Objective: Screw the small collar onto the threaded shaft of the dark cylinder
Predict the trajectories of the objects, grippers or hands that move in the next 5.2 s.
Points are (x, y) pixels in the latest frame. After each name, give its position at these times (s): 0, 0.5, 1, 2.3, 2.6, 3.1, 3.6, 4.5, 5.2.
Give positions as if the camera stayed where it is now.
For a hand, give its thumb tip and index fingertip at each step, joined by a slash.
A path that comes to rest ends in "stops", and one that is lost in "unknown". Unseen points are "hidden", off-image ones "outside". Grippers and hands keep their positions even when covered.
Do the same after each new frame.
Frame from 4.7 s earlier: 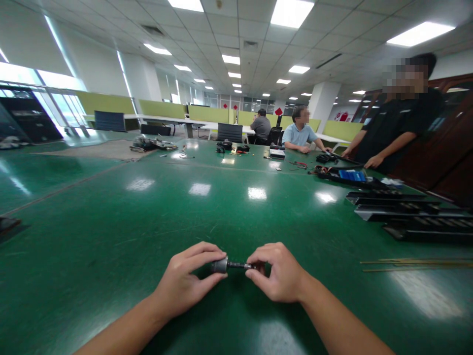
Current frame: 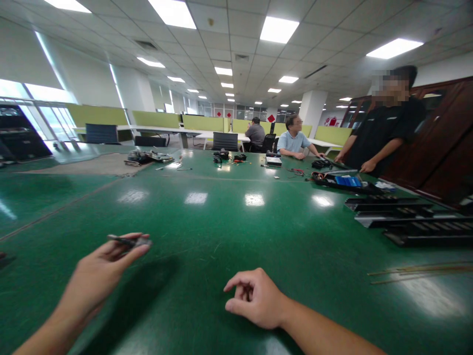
dark cylinder with threaded shaft and collar: (135, 242) (222, 271) (225, 276) stops
left hand: (148, 244)/(142, 236) (230, 279)/(226, 260) (228, 285)/(231, 270) (229, 284)/(228, 271) stops
right hand: (225, 309)/(225, 296) (231, 297)/(236, 261) (236, 292)/(241, 258) (238, 284)/(233, 275) (235, 281)/(232, 279) (236, 283)/(234, 281) stops

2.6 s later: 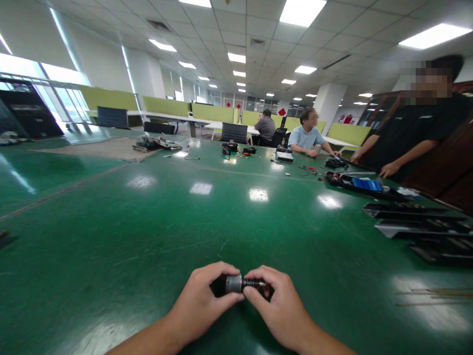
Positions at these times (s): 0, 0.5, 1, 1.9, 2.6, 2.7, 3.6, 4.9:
right hand: (248, 290)/(244, 286) (249, 291)/(246, 289) (250, 293)/(248, 288) (252, 291)/(249, 287) (253, 291)/(250, 289) (253, 291)/(250, 289) (255, 290)/(252, 288) (256, 287)/(255, 287)

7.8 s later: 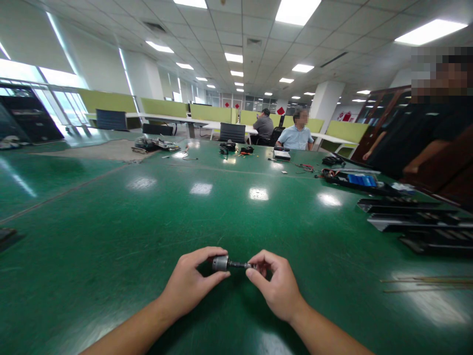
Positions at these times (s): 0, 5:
right hand: (249, 269)/(249, 270) (237, 324)/(224, 301)

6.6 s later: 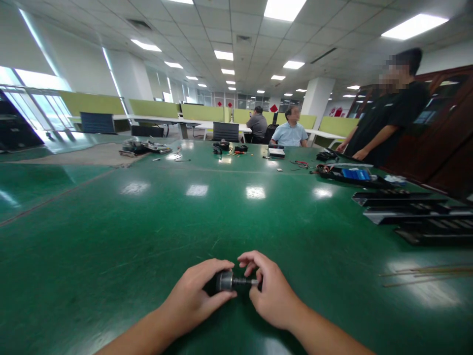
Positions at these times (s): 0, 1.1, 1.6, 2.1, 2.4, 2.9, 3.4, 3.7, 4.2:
left hand: (229, 293)/(232, 268) (229, 292)/(230, 274) stops
right hand: (260, 292)/(240, 266) (241, 288)/(235, 281) (240, 290)/(234, 284) (238, 288)/(234, 287) stops

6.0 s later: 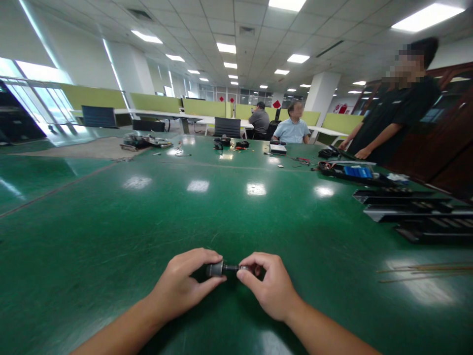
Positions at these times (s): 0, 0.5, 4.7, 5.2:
right hand: (241, 271)/(239, 273) (242, 269)/(240, 272) (221, 318)/(217, 310) (223, 323)/(219, 310)

